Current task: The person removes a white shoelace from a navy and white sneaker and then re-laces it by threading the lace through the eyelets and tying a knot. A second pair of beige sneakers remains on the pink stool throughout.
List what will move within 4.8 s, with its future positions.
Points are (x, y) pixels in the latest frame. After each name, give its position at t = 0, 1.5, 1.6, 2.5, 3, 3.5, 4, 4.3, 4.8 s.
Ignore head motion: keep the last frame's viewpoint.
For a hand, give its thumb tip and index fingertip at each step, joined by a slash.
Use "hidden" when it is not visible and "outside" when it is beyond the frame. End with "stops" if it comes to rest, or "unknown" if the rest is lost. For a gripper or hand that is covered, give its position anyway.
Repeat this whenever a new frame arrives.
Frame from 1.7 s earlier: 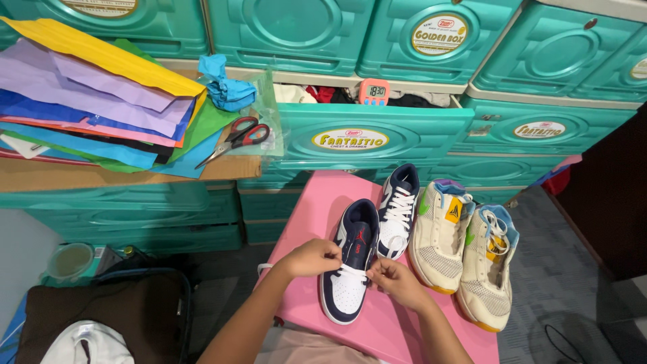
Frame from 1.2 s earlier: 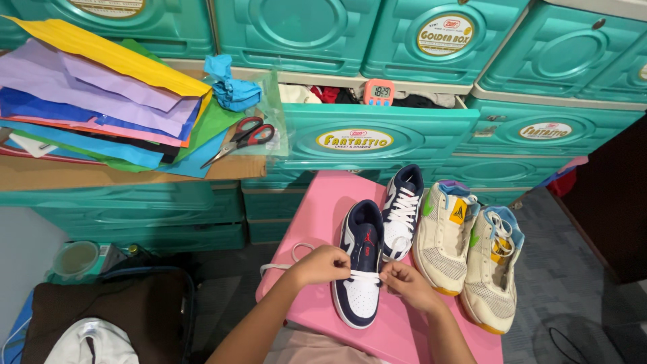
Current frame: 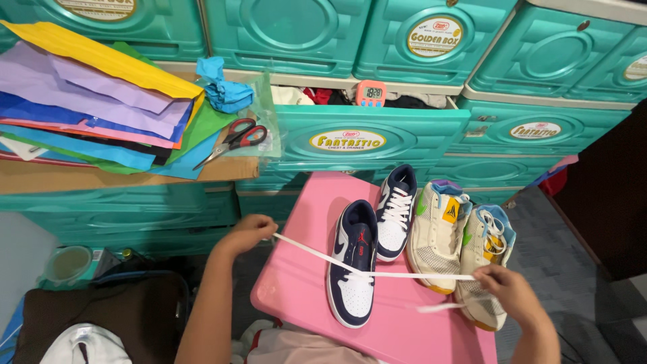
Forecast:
white shoelace: (362, 273) (392, 266) (388, 271) (372, 243) (387, 277) (387, 261) (386, 277) (380, 292) (366, 274)
left hand: (277, 227)/(270, 237) (371, 257)/(374, 260) (374, 266)/(377, 269) (363, 283)/(365, 285) (400, 273)/(403, 280) (402, 239)/(406, 237) (358, 272)/(354, 265) (344, 267)/(348, 268) (346, 249)/(349, 247)
right hand: (477, 276)/(473, 279) (445, 291)/(432, 287) (396, 283)/(388, 272) (408, 124)/(399, 123) (331, 216)/(316, 198) (376, 292)/(371, 292) (449, 262)/(452, 282) (441, 304)/(427, 284) (361, 263)/(355, 260)

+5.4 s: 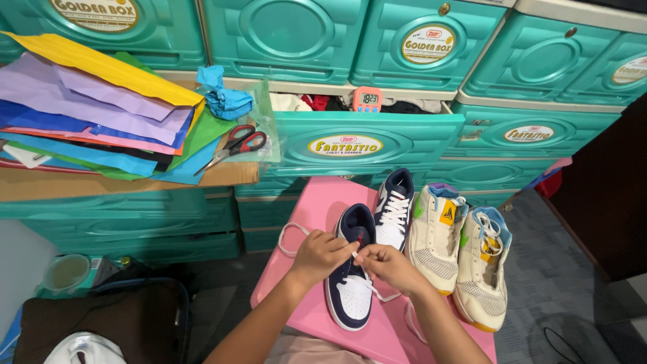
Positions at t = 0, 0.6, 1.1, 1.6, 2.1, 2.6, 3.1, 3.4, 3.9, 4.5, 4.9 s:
white shoelace: (364, 275) (336, 264) (342, 262) (337, 268) (328, 274) (323, 285) (324, 285) (326, 282) (330, 283) (370, 253) (359, 245)
left hand: (348, 253)/(355, 244) (286, 195)/(286, 188) (349, 234)/(355, 226) (336, 225)/(338, 221) (343, 259)/(343, 259) (340, 275)/(334, 274) (341, 278)/(334, 275) (342, 275)/(333, 271) (334, 277)/(340, 268) (355, 268)/(351, 266) (357, 251)/(357, 245)
right hand: (359, 261)/(357, 266) (369, 301)/(368, 306) (351, 242)/(349, 246) (336, 292)/(343, 292) (363, 266)/(363, 262) (353, 277)/(352, 271) (352, 280)/(350, 275) (349, 280)/(349, 275) (351, 277)/(351, 271) (453, 190)/(452, 190) (371, 243)/(369, 227)

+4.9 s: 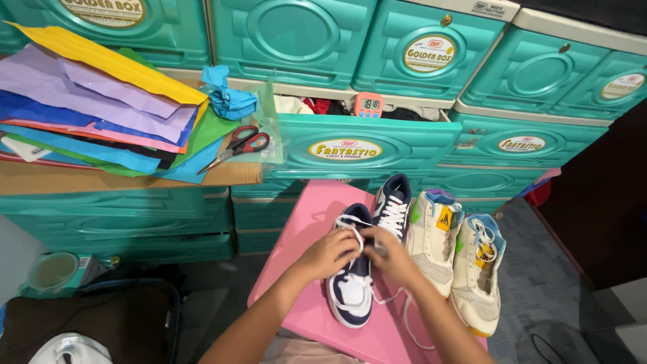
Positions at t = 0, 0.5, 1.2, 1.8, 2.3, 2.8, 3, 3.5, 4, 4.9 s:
white shoelace: (359, 248) (350, 253) (342, 240) (342, 261) (347, 270) (350, 276) (350, 279) (355, 276) (357, 273) (366, 280)
left hand: (357, 253)/(357, 248) (336, 196)/(338, 195) (322, 191)/(321, 190) (344, 255)/(331, 239) (348, 269)/(350, 261) (354, 258)/(354, 254) (355, 258)/(358, 250) (355, 260)/(355, 253) (354, 261)/(354, 254) (354, 273)/(355, 270)
right hand: (370, 247)/(368, 230) (372, 254)/(368, 250) (366, 254)/(362, 251) (353, 282)/(354, 274) (360, 284)/(355, 278) (354, 290)/(360, 281) (352, 297)/(359, 287) (361, 277)/(361, 276) (357, 277)/(353, 276) (380, 281)/(379, 283)

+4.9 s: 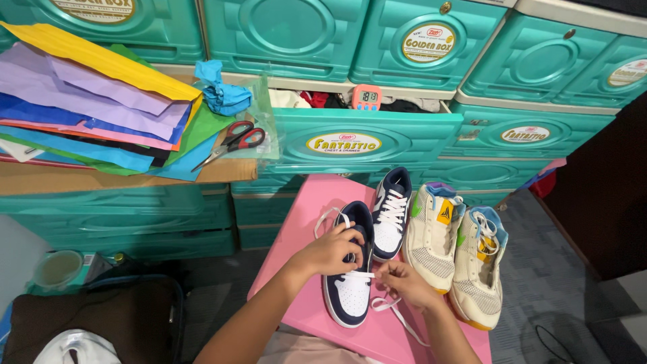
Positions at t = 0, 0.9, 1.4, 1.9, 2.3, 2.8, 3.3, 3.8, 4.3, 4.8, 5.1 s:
white shoelace: (366, 275) (387, 269) (407, 266) (423, 273) (432, 277) (442, 279) (442, 269) (374, 248) (386, 271) (357, 316) (362, 319)
left hand: (352, 269)/(354, 266) (374, 276)/(374, 268) (369, 275)/(368, 267) (375, 272)/(371, 265) (374, 273)/(370, 266) (375, 272)/(374, 268) (365, 288)/(368, 273) (384, 230)/(377, 226) (386, 322)/(394, 317) (369, 262)/(368, 260) (358, 272)/(357, 270)
right hand: (379, 276)/(378, 278) (400, 263)/(399, 266) (505, 270)/(499, 259) (565, 291)/(568, 286) (589, 304)/(591, 302) (618, 305)/(618, 301) (604, 253)/(609, 247) (432, 264)/(428, 256) (391, 266)/(387, 262) (422, 305)/(414, 300) (415, 279)/(409, 273)

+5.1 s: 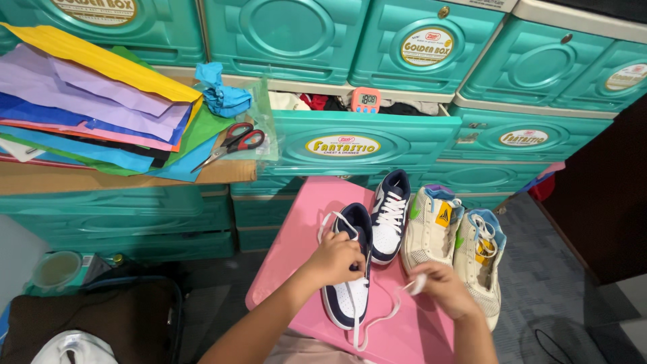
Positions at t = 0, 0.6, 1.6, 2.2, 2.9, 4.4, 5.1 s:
white shoelace: (362, 322) (359, 316) (358, 311) (357, 293) (359, 266) stops
left hand: (359, 274)/(357, 272) (363, 279)/(362, 273) (362, 277)/(360, 272) (360, 234)/(358, 234) (363, 225)/(360, 208) (357, 276)/(354, 274) (358, 266)/(363, 259)
right hand: (415, 282)/(409, 276) (384, 280)/(382, 273) (371, 280)/(368, 258) (384, 270)/(374, 256) (374, 291)/(371, 279) (376, 280)/(373, 272) (374, 272)/(373, 273)

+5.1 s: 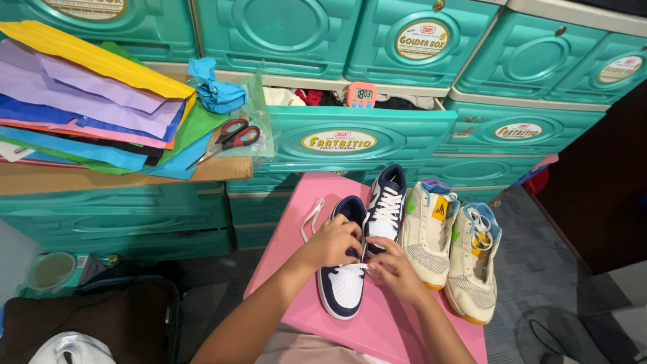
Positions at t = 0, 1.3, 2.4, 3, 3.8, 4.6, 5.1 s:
white shoelace: (354, 267) (342, 229) (345, 224) (363, 260) (363, 214) (362, 223) (386, 231)
left hand: (354, 262)/(360, 255) (327, 191)/(323, 190) (327, 183)/(325, 180) (346, 233)/(344, 224) (356, 260)/(354, 256) (338, 256)/(331, 255) (378, 267)/(379, 266)
right hand: (370, 268)/(370, 269) (363, 264)/(368, 269) (361, 257)/(365, 251) (378, 252)/(371, 252) (363, 226)/(356, 228) (390, 230)/(379, 231) (412, 214)/(398, 217)

